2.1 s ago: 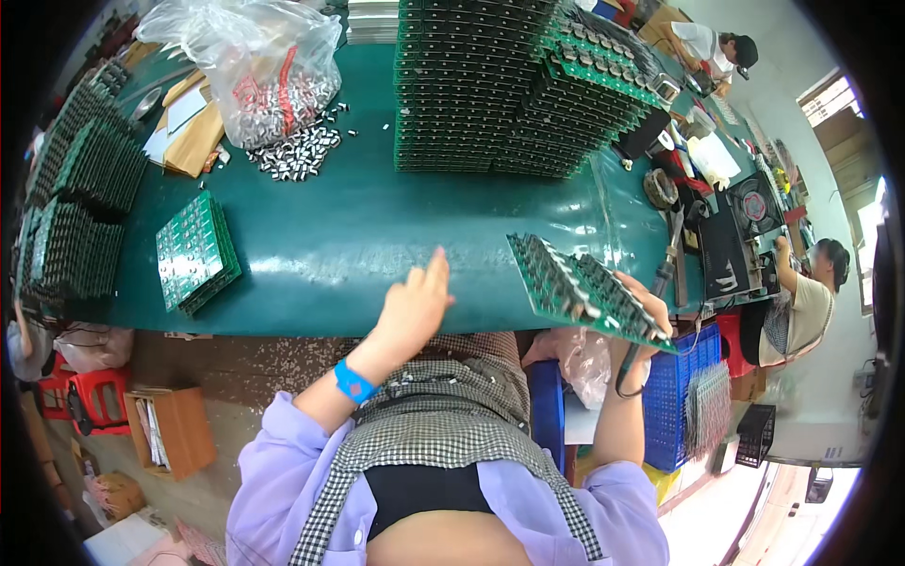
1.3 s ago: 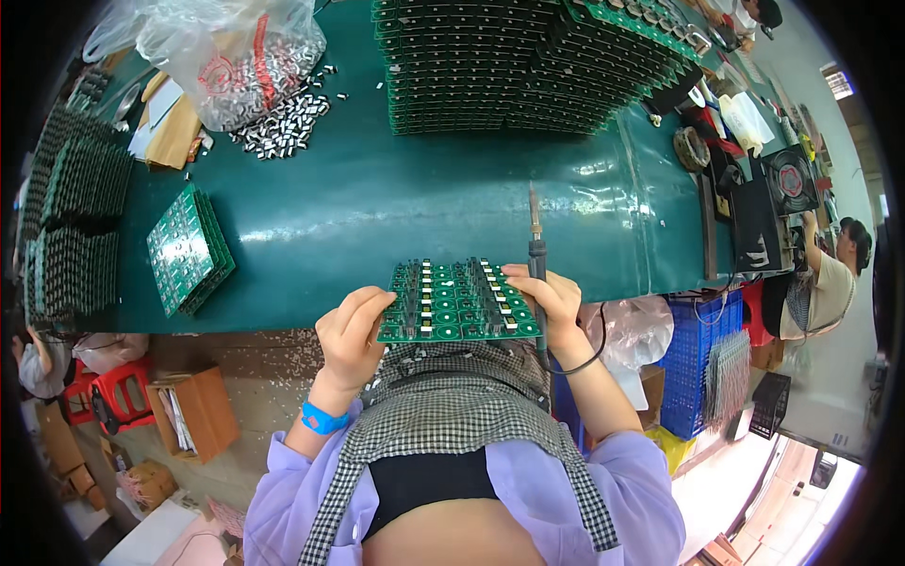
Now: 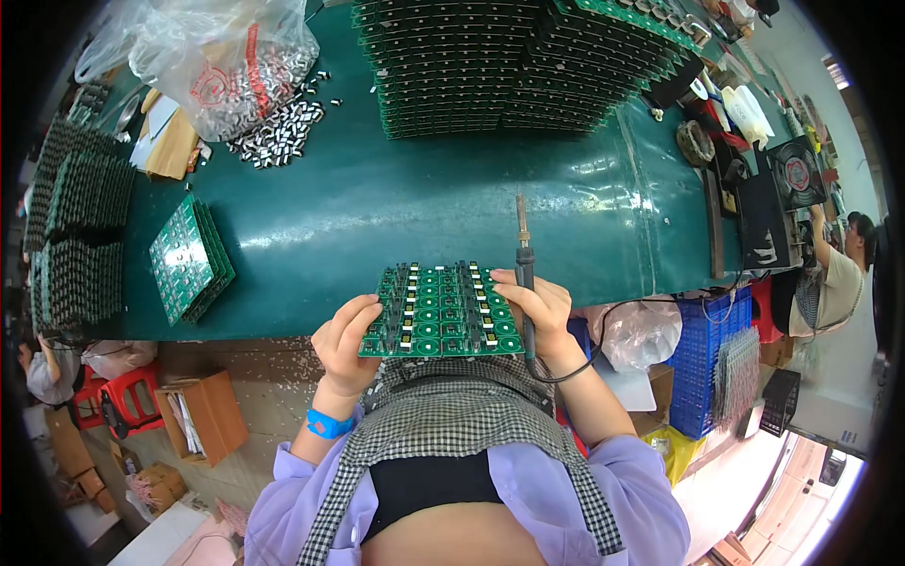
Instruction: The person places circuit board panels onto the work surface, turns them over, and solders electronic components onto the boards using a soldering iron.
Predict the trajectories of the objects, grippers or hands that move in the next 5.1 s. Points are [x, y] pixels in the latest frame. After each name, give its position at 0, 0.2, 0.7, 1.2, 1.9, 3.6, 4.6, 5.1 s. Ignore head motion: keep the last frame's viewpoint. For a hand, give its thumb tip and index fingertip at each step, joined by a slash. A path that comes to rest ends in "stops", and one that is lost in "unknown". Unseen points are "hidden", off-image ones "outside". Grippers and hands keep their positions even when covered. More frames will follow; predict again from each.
green circuit board panel: [440, 311] [440, 316] [440, 322] [440, 322] [441, 323] [445, 318] [442, 319] [454, 251]
soldering iron: [525, 266] [528, 263] [504, 253] [518, 264] [531, 254] [557, 259] [552, 254] [549, 227]
left hand: [378, 327]/[377, 303] [383, 330]/[377, 307] [387, 340]/[383, 316] [388, 341]/[383, 318] [387, 342]/[384, 318] [389, 341]/[383, 315] [388, 339]/[383, 315] [400, 243]/[386, 250]
right hand: [499, 292]/[503, 285] [501, 295]/[503, 280] [498, 307]/[483, 280] [500, 317]/[492, 286] [512, 312]/[508, 288] [517, 322]/[530, 295] [517, 305]/[522, 281] [511, 256]/[527, 240]

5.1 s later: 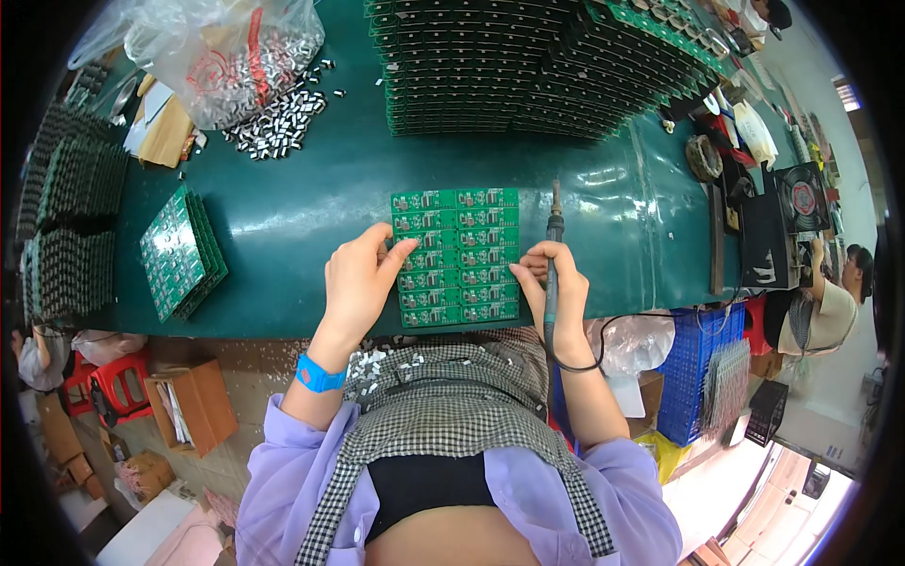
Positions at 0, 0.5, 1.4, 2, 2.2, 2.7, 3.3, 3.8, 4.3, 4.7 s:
green circuit board panel: [457, 258] [474, 244] stops
soldering iron: [554, 236] [580, 273] [535, 274] [574, 265] [561, 253] [553, 260] [538, 255] [534, 266] [535, 272] [531, 280]
thin solder wire: hidden hidden hidden hidden [465, 206] [477, 218] [481, 219] [486, 224] [485, 232] [491, 234]
left hand: [400, 245]/[385, 252] [248, 265]/[256, 264] [477, 333]/[505, 320] [384, 214]/[381, 207] [448, 211]/[447, 204] [464, 228]/[464, 220] [471, 229]/[468, 223] [471, 235]/[472, 227] [475, 240]/[471, 236] [476, 246]/[478, 238]
right hand: [514, 264]/[532, 249] [594, 331]/[583, 275] [495, 321]/[497, 306] [625, 319]/[587, 260] [573, 287]/[572, 253] [558, 272]/[566, 255] [544, 266]/[551, 253] [540, 278]/[548, 264] [545, 283]/[549, 268] [541, 293]/[547, 278]

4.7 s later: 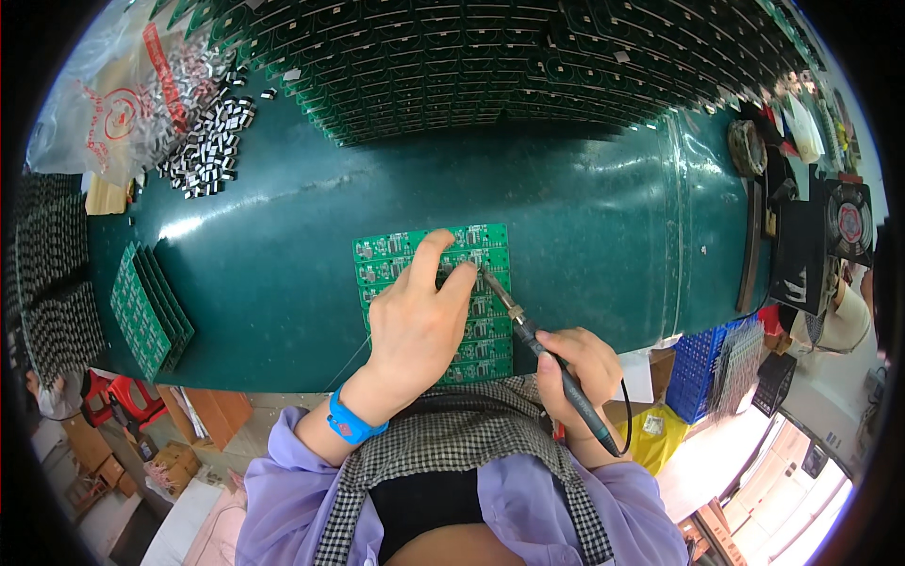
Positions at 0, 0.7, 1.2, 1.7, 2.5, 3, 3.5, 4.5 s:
soldering iron: [527, 334] [528, 349] [534, 368] [527, 372] [527, 385] [528, 379] [534, 403] [532, 413]
thin solder wire: [478, 267] [476, 287] [474, 308] hidden hidden [461, 345] [478, 353] [480, 359]
left hand: [460, 282]/[461, 275] [464, 300]/[466, 289] [458, 317]/[463, 309] [470, 320]/[473, 315] [468, 338]/[470, 332] [453, 353]/[453, 347] [461, 361]/[464, 355] [464, 369]/[467, 365]
right hand: [538, 349]/[546, 334] [541, 362]/[544, 349] [553, 379]/[554, 366] [542, 384]/[544, 373] [540, 397]/[542, 388] [541, 392]/[546, 382] [549, 414]/[550, 405] [544, 425]/[546, 416]

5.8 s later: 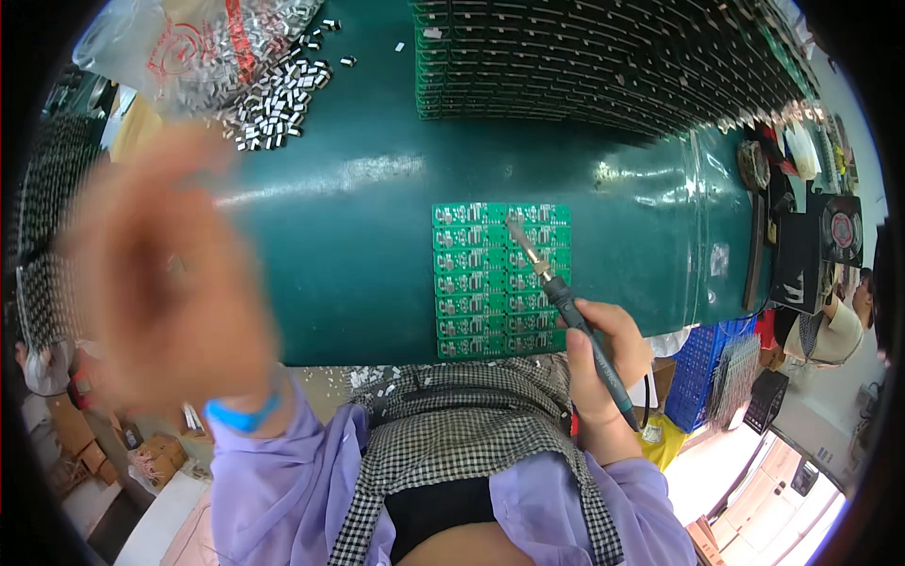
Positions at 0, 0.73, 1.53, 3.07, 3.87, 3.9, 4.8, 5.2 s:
soldering iron: [559, 293] [533, 274] [535, 299] [527, 327] [523, 349] [523, 349] [524, 366] [529, 383]
thin solder wire: hidden [470, 216] [473, 241] hidden hidden hidden hidden [473, 328]
left hand: [217, 209]/[201, 186] [452, 228]/[452, 222] [457, 248]/[458, 239] [464, 278]/[463, 271] [458, 299]/[463, 289] [458, 300]/[463, 291] [466, 315]/[469, 307] [459, 331]/[460, 326]
right hand: [562, 327]/[580, 299] [548, 297]/[555, 277] [549, 322]/[557, 303] [543, 349]/[548, 336] [538, 368]/[542, 355] [537, 370]/[542, 357] [535, 385]/[538, 373] [545, 399]/[548, 389]

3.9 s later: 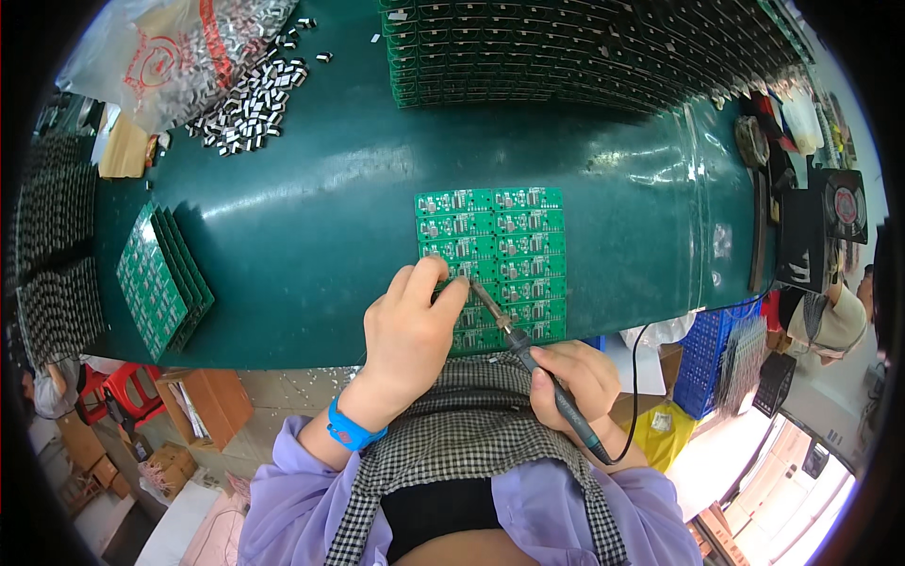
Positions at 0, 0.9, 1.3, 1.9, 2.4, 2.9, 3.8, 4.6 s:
green circuit board panel: [492, 272] [492, 272] [492, 272] [492, 272] [492, 272] [492, 272] [214, 289] [167, 250]
soldering iron: [519, 342] [521, 361] [527, 378] [519, 380] [521, 390] [517, 393] [654, 322] hidden
left hand: [449, 294]/[453, 284] [459, 310]/[461, 300] [452, 326]/[452, 321] [452, 330]/[454, 326] [453, 343]/[453, 337] [456, 344]/[457, 339] [193, 371]/[178, 339] [144, 318]/[142, 308]
right hand: [535, 364]/[539, 350] [534, 380]/[536, 367] [545, 394]/[547, 384] [534, 398]/[534, 389] [541, 406]/[541, 400] [534, 411]/[533, 404] [604, 356]/[620, 321] [797, 79]/[808, 73]

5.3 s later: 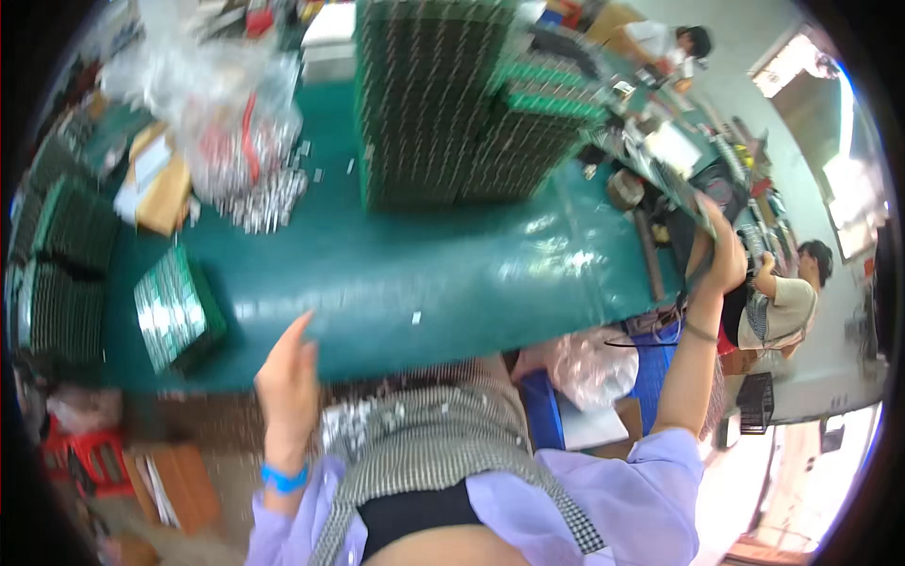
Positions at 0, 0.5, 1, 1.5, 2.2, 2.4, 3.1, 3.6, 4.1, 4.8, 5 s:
green circuit board panel: [651, 170] [486, 333] [447, 340] [455, 341] [434, 344] [434, 345] [436, 347] [432, 351] [435, 347] [436, 364] [436, 363]
soldering iron: [696, 209] [577, 300] [518, 304] [522, 300] [504, 307] [504, 308] [519, 322] [528, 304] [514, 299] [481, 299] [485, 298]
left hand: [308, 350]/[303, 325] [401, 387]/[397, 357] [375, 362]/[386, 345] [390, 369]/[398, 353] [367, 364]/[373, 351] [365, 370]/[372, 352] [366, 376]/[373, 361] [361, 374]/[371, 356] [361, 374]/[372, 357] [371, 395]/[379, 384] [371, 395]/[379, 383]
right hand: [691, 216]/[692, 197] [540, 332]/[541, 322] [496, 342]/[496, 326] [499, 338]/[501, 325] [483, 342]/[483, 328] [482, 343]/[483, 330] [496, 367]/[502, 352] [496, 350]/[505, 331] [492, 345]/[497, 322] [476, 351]/[481, 332] [475, 353]/[480, 333]

